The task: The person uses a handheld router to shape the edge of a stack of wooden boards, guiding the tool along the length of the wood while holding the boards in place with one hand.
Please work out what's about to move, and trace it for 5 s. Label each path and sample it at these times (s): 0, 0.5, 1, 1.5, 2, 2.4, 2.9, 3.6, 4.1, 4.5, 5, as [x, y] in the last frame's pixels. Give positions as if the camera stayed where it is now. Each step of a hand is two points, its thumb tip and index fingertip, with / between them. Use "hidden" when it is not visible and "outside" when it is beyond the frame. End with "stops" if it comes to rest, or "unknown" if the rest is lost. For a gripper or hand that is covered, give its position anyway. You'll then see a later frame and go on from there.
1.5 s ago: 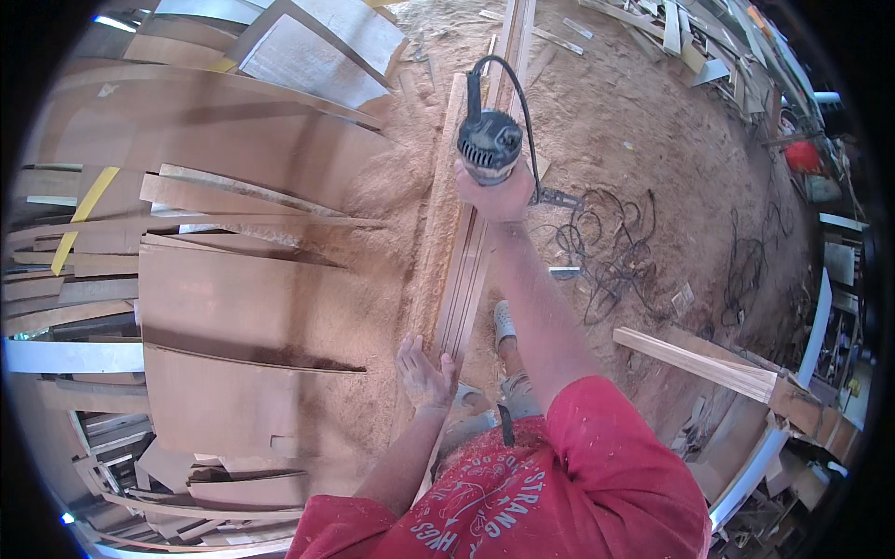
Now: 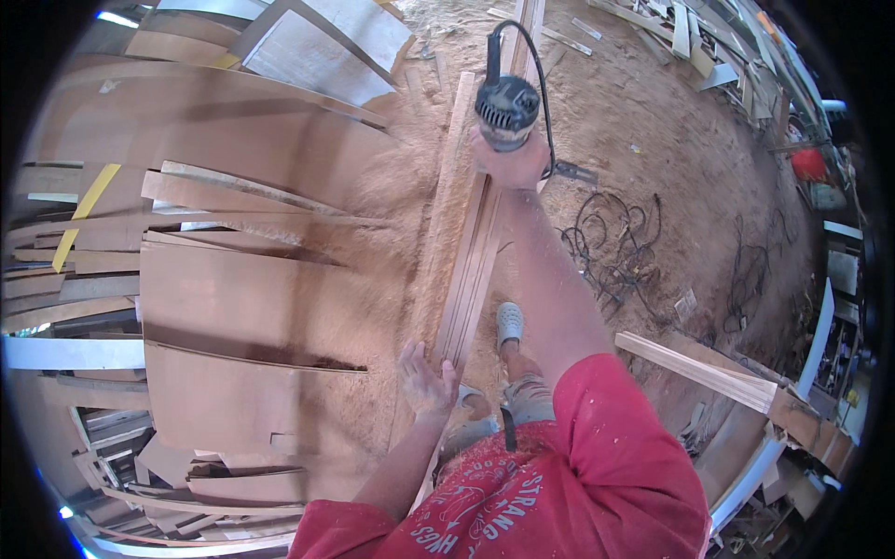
dark grey handheld router: [506, 120] [488, 165] [496, 165] [512, 81] [518, 88] [481, 225] [515, 97] [527, 37] [476, 227] [448, 305] [453, 277]
left hand: [447, 362]/[420, 344] [445, 359]/[418, 340] [448, 363]/[419, 343] [449, 365]/[420, 346] [449, 362]/[420, 343] [448, 360]/[420, 340] [448, 366]/[420, 347] [450, 368]/[420, 349] [438, 358]/[414, 340] [423, 354]/[406, 335] [425, 355]/[406, 337]
right hand: [471, 135]/[500, 115] [458, 180]/[485, 161] [468, 171]/[494, 146] [485, 88]/[508, 74] [477, 106]/[498, 102] [452, 229]/[475, 204] [482, 102]/[503, 83] [494, 52]/[515, 53] [440, 249]/[468, 237] [421, 322]/[452, 298] [426, 294]/[458, 263]

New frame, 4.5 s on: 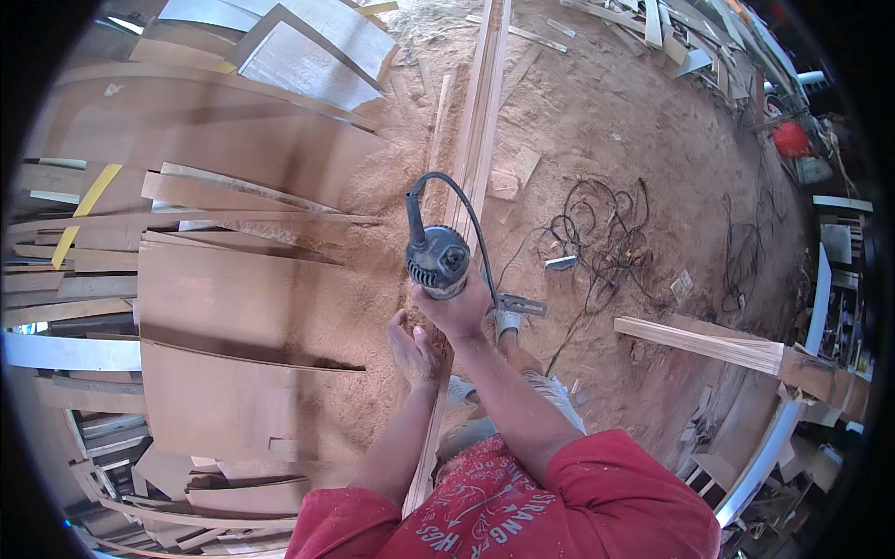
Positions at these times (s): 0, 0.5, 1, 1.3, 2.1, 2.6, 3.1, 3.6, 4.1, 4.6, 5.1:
dark grey handheld router: [439, 267] [443, 239] [456, 166] [445, 207] [445, 205] [452, 161] [446, 189] [454, 174] [452, 202] [477, 87] [499, 218]
left hand: [419, 326]/[401, 313] [420, 328]/[401, 314] [421, 327]/[401, 311] [421, 324]/[399, 310] [425, 325]/[404, 310] [426, 325]/[403, 308] [428, 328]/[405, 311] [428, 327]/[406, 311] [431, 330]/[408, 311] [431, 328]/[407, 310] [434, 313]/[409, 297]
right hand: [414, 285]/[444, 261] [417, 258]/[447, 227] [431, 185]/[464, 160] [419, 228]/[449, 212] [425, 222]/[452, 196] [429, 182]/[460, 161] [429, 207]/[456, 177] [426, 191]/[457, 170] [429, 213]/[452, 185] [446, 105]/[475, 93] [453, 235]/[479, 221]

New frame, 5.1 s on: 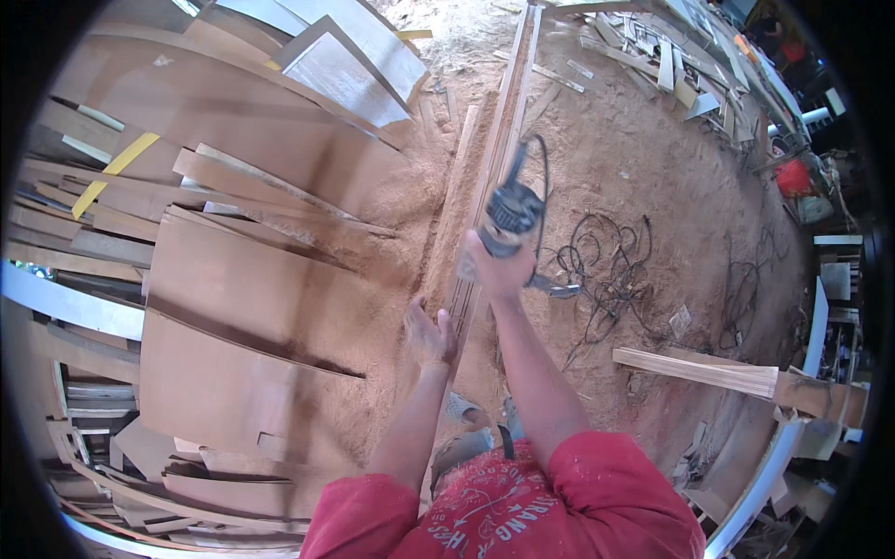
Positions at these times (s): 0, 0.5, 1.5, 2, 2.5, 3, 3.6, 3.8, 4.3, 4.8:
dark grey handheld router: [509, 224] [585, 298] [555, 317] [466, 311] [452, 309] [466, 245] [448, 297] [456, 273] [469, 238] [451, 290]
left hand: [441, 314]/[418, 298] [530, 420]/[525, 385] [446, 426]/[417, 393] [442, 428]/[412, 398] stops
right hand: [468, 235]/[490, 226] [546, 289]/[567, 284] [511, 323]/[525, 317] [426, 326]/[448, 310] [430, 317]/[447, 304] [440, 260]/[466, 244] [427, 312]/[453, 295] [436, 286]/[460, 266] [439, 256]/[468, 243] [433, 297]/[458, 277]

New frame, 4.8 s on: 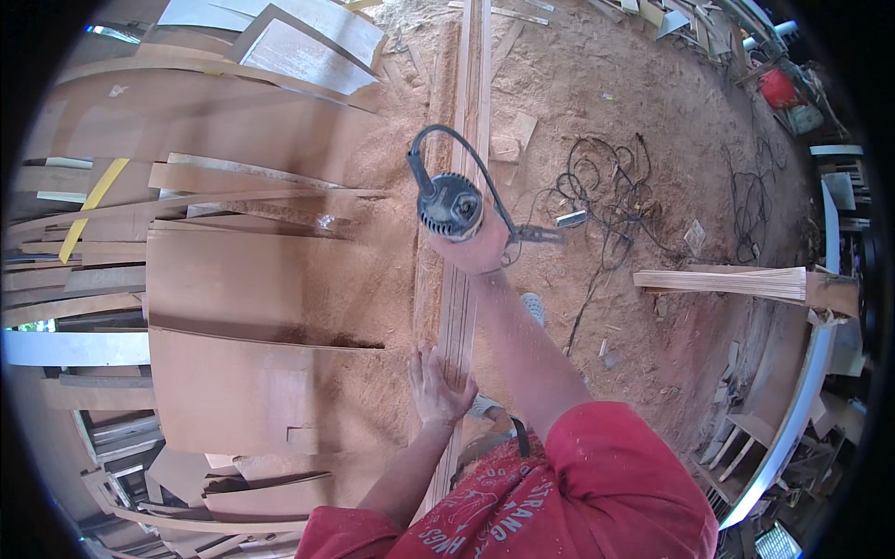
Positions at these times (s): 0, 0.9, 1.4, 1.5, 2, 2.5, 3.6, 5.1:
dark grey handheld router: [452, 212] [447, 240] [463, 156] [460, 133] [471, 57] [449, 253] [444, 213] [429, 299]
left hand: [468, 377]/[433, 348] [468, 376]/[433, 347] [470, 377]/[435, 348] [468, 379]/[434, 351] [471, 382]/[436, 353] [453, 368]/[428, 343] [444, 365]/[417, 341] [443, 364]/[416, 340]
right hand: [434, 225]/[456, 198] [428, 252]/[450, 225] [437, 172]/[460, 145] [436, 150]/[459, 127] [443, 78]/[467, 69] [425, 272]/[454, 260] [423, 236]/[452, 207] [412, 310]/[440, 274]

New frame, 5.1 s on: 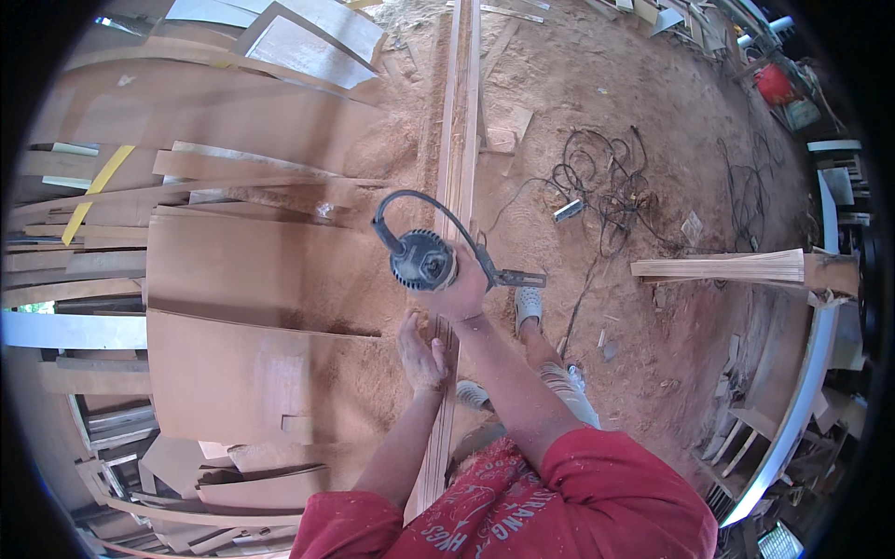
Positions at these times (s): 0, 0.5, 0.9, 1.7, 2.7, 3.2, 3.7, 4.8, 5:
dark grey handheld router: [425, 266] [432, 219] [446, 122] [433, 166] [550, 364] [463, 329] [441, 330] [440, 267] [435, 341]
left hand: [439, 337]/[412, 314] [440, 339]/[414, 317] [442, 344]/[416, 320] [435, 341]/[412, 314] [450, 483]/[416, 458] [453, 455]/[408, 433] [462, 438]/[423, 411] stops
right hand: [408, 276]/[436, 241] [409, 232]/[443, 197] [425, 137]/[447, 114] [411, 190]/[440, 172] [514, 379]/[528, 363] [431, 355]/[451, 334] [418, 347]/[442, 330] [415, 290]/[443, 266] [414, 352]/[435, 325]

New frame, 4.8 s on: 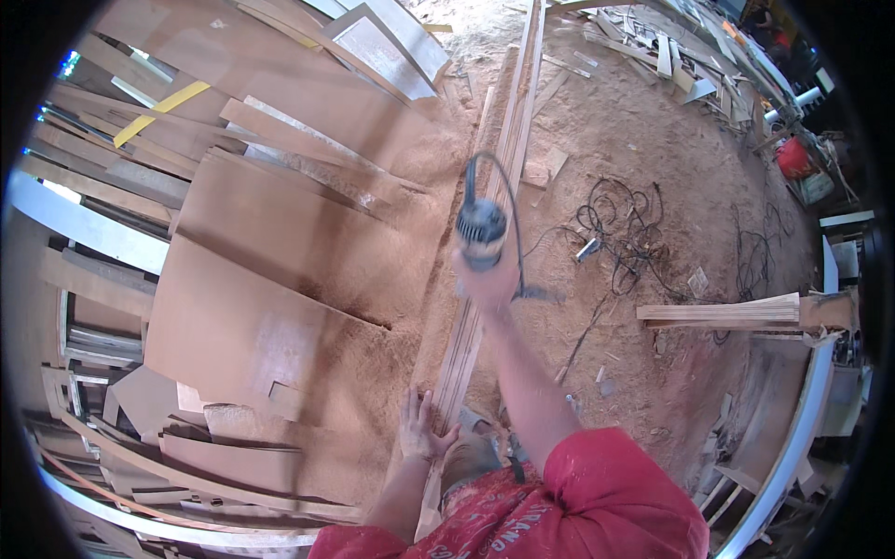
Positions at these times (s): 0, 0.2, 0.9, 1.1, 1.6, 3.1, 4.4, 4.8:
dark grey handheld router: [481, 238] [464, 304] [500, 190] [488, 202] [475, 271] [486, 241] [459, 320] [454, 342]
left hand: [457, 426]/[429, 391] [457, 428]/[427, 393] [458, 429]/[430, 393] [457, 426]/[429, 390] [457, 427]/[428, 392] [457, 427]/[429, 393] [446, 419]/[428, 391] [439, 415]/[428, 388]
right hand: [456, 252]/[483, 239] [443, 310]/[467, 289] [473, 205]/[502, 189] [466, 217]/[495, 203] [455, 280]/[477, 262] [467, 247]/[483, 227] [435, 335]/[460, 324] [430, 353]/[457, 329]

